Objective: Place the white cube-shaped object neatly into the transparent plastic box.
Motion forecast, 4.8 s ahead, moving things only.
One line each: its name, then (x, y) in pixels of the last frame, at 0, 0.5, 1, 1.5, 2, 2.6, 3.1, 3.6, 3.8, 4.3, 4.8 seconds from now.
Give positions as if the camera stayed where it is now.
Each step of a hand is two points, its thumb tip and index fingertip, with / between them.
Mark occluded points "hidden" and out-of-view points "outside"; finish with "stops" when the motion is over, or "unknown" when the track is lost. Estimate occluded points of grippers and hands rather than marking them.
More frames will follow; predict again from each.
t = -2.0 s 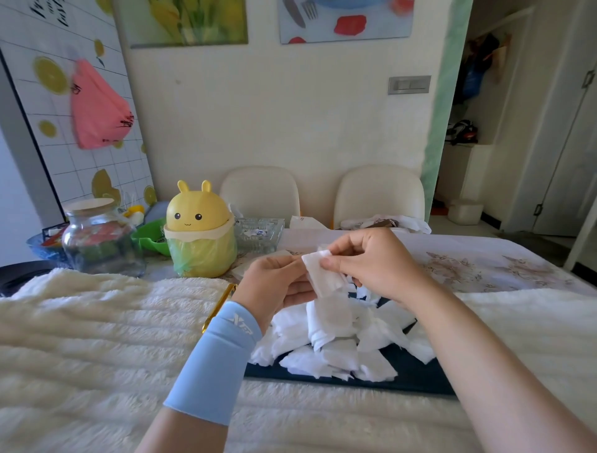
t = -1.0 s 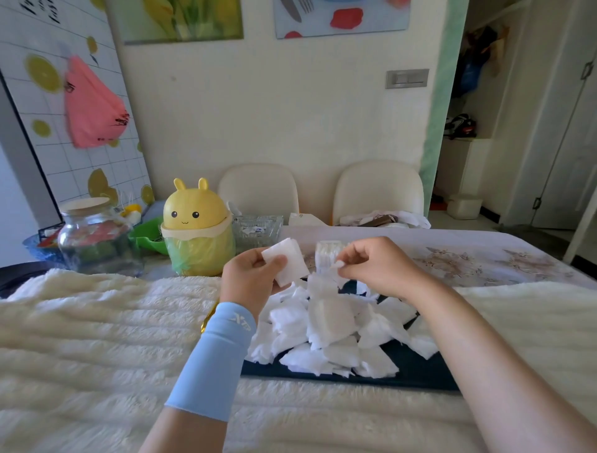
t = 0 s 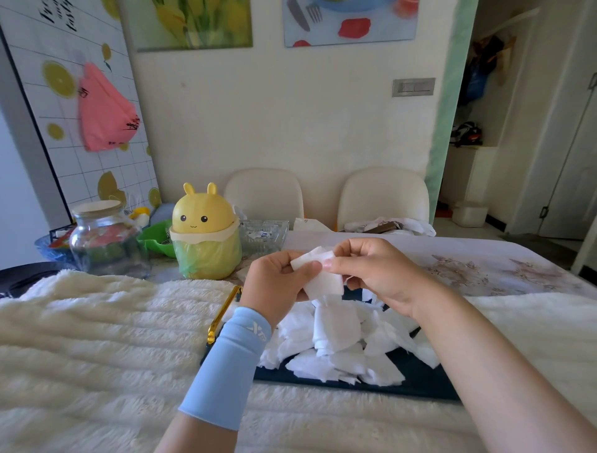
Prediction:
stack of white cotton pads: (315, 271) (317, 271) (324, 281) (291, 266) (298, 270) (322, 276) (325, 274) (286, 263) (285, 264) (314, 276) (327, 280)
white cotton pad: (323, 278) (331, 269) (326, 283) hidden hidden hidden hidden hidden hidden hidden hidden
white cotton pad: (338, 326) (338, 326) (338, 326) (338, 326) (350, 305) (333, 271) (327, 274) hidden hidden hidden hidden
white cotton pad: hidden hidden hidden hidden hidden (338, 320) (338, 320) (338, 320) (321, 297) (333, 278) (335, 279)
left hand: (317, 265)/(317, 264) (308, 262)/(313, 267) (309, 259)/(322, 272) (290, 274)/(291, 259) (291, 263)/(294, 263) (309, 262)/(319, 266) (314, 253)/(329, 267) (285, 265)/(286, 260) (283, 266)/(284, 262) (308, 265)/(315, 266) (310, 265)/(322, 272)
right hand: (323, 266)/(333, 267) (336, 261)/(341, 259) (320, 274)/(325, 267) (329, 282)/(326, 272) (351, 303)/(350, 290) (330, 268)/(334, 262) (318, 265)/(331, 254) (341, 330)/(305, 308) (314, 290)/(317, 292) (323, 269)/(324, 260) (322, 268)/(328, 260)

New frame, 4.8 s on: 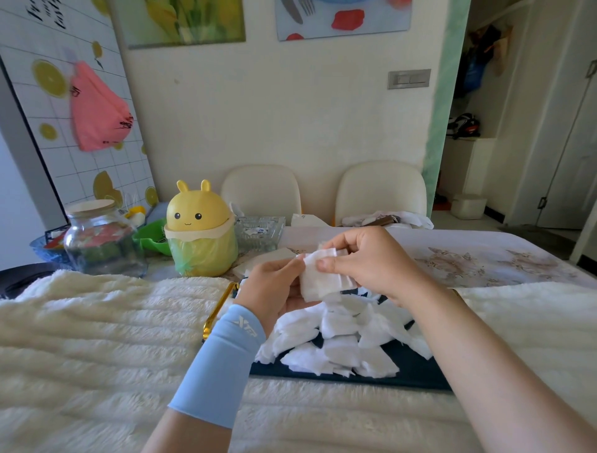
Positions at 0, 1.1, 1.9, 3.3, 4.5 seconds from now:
stack of white cotton pads: (321, 275) (313, 259) (302, 260) (374, 216) (374, 243)
white cotton pad: (327, 273) (320, 252) (345, 226) hidden hidden
left hand: (304, 259)/(316, 266) (299, 257)/(306, 257) (292, 252)/(295, 255) (350, 225)/(340, 206) (365, 256)/(358, 248)
right hand: (315, 262)/(321, 254) (327, 241)/(325, 238) (353, 219)/(354, 221) (376, 221)/(374, 217) (388, 244)/(391, 238)

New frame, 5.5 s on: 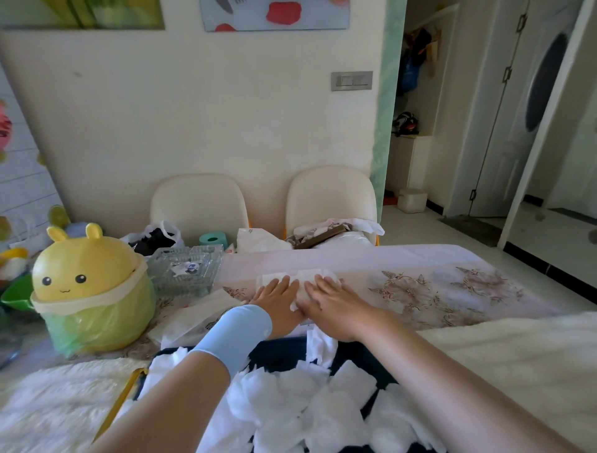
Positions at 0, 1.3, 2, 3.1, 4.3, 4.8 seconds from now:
stack of white cotton pads: hidden (281, 349) (255, 363) (243, 368) (229, 359) (252, 367)
white cotton pad: hidden hidden hidden hidden (256, 350) (255, 366)
left hand: (305, 306)/(296, 276) (268, 336)/(279, 340) (229, 357)/(247, 357) (241, 378)/(245, 361) (216, 353)/(222, 351) (227, 351)/(247, 352)
right hand: (300, 300)/(308, 280) (278, 341)/(278, 320) (249, 354)/(260, 346) (259, 341)/(260, 317) (257, 347)/(253, 329) (251, 363)/(252, 353)

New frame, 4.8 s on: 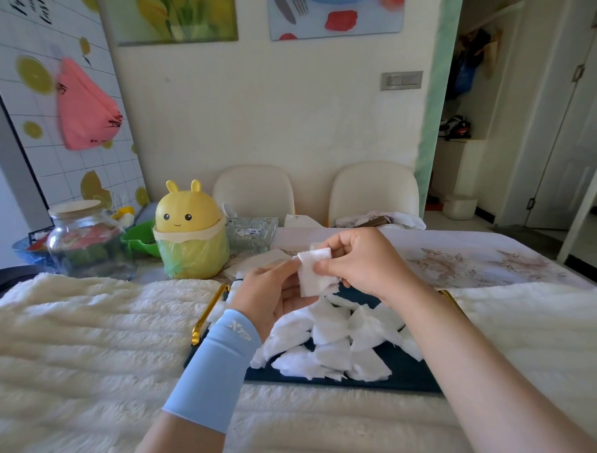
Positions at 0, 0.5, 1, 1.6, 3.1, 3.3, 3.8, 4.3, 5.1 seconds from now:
stack of white cotton pads: (316, 272) (306, 270) (301, 269) (306, 271) (305, 261) (310, 256) (312, 276) (311, 277) (298, 269)
white cotton pad: hidden (387, 311) (363, 262) (316, 255) (321, 238) (310, 254) (318, 269) (328, 258) hidden
left hand: (299, 258)/(311, 265) (303, 279)/(304, 272) (294, 262)/(294, 264) (303, 262)/(313, 264) (290, 253)/(302, 256) (294, 249)/(309, 249) (299, 258)/(310, 262) (300, 259)/(306, 266) (303, 273)/(303, 263)
right hand: (316, 267)/(317, 259) (390, 324)/(361, 309) (360, 258)/(359, 257) (314, 252)/(318, 251) (320, 229)/(327, 221) (307, 245)/(318, 239) (304, 271)/(300, 256) (326, 251)/(327, 228) (342, 297)/(345, 295)

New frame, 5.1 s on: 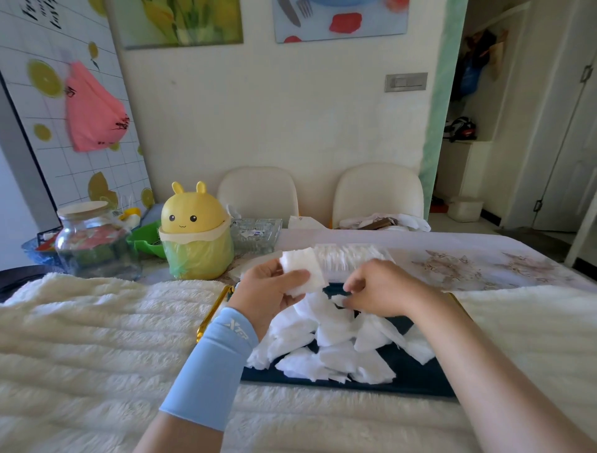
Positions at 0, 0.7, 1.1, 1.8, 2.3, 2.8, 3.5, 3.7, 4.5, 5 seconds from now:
stack of white cotton pads: (302, 271) (307, 276) (315, 270) (323, 277) (331, 232) (330, 259) hidden hidden hidden hidden
white cotton pad: (340, 301) (310, 264) (317, 268) hidden hidden hidden hidden hidden hidden hidden
left hand: (307, 275)/(307, 264) (299, 275)/(309, 268) (300, 259)/(313, 261) (314, 266)/(311, 253) (310, 237)/(309, 227) (306, 258)/(316, 252) (316, 247)/(322, 240) (331, 258)/(333, 250) (379, 283)/(375, 272) (370, 360)/(348, 300)
right hand: (346, 299)/(349, 297) (314, 266)/(317, 261) (313, 267)/(329, 269) (316, 270)/(313, 253) (335, 236)/(339, 231) (342, 267)/(346, 258) (347, 245)/(343, 253) (343, 253)/(344, 244) (400, 290)/(382, 277) (381, 331)/(360, 286)

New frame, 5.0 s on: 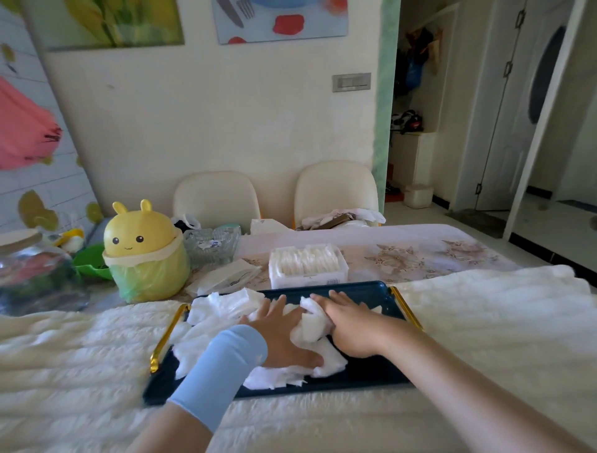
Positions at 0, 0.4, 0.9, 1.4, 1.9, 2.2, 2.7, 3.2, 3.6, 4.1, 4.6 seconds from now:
pile of loose white cotton pads: (285, 336) (277, 336) (258, 331) (241, 357) stops
white cotton pad: hidden hidden (275, 308) (270, 311) (260, 297) (265, 297) (255, 297) (262, 301) (244, 304) (235, 306) (243, 307)
white cotton pad: hidden hidden (279, 363) (279, 363) (279, 363) (279, 363) (279, 363) (279, 363) (278, 364) (276, 345) (251, 291)
left hand: (323, 361)/(302, 304) (299, 311)/(276, 260) (272, 366)/(258, 299) (257, 287)/(260, 298) (249, 293)/(255, 301) (259, 297)/(258, 298) (253, 312)/(257, 302) (254, 307)/(258, 295) (237, 299)/(244, 287) (227, 297)/(224, 284) (238, 298)/(242, 292)
right hand: (332, 331)/(312, 291) (319, 297)/(292, 269) (284, 342)/(265, 305) (261, 309)/(265, 303) (267, 295)/(263, 288) (273, 289)/(266, 283) (258, 286)/(261, 289) (264, 296)/(259, 288) (269, 369)/(267, 348) (276, 329)/(269, 333) (257, 292)/(256, 285)

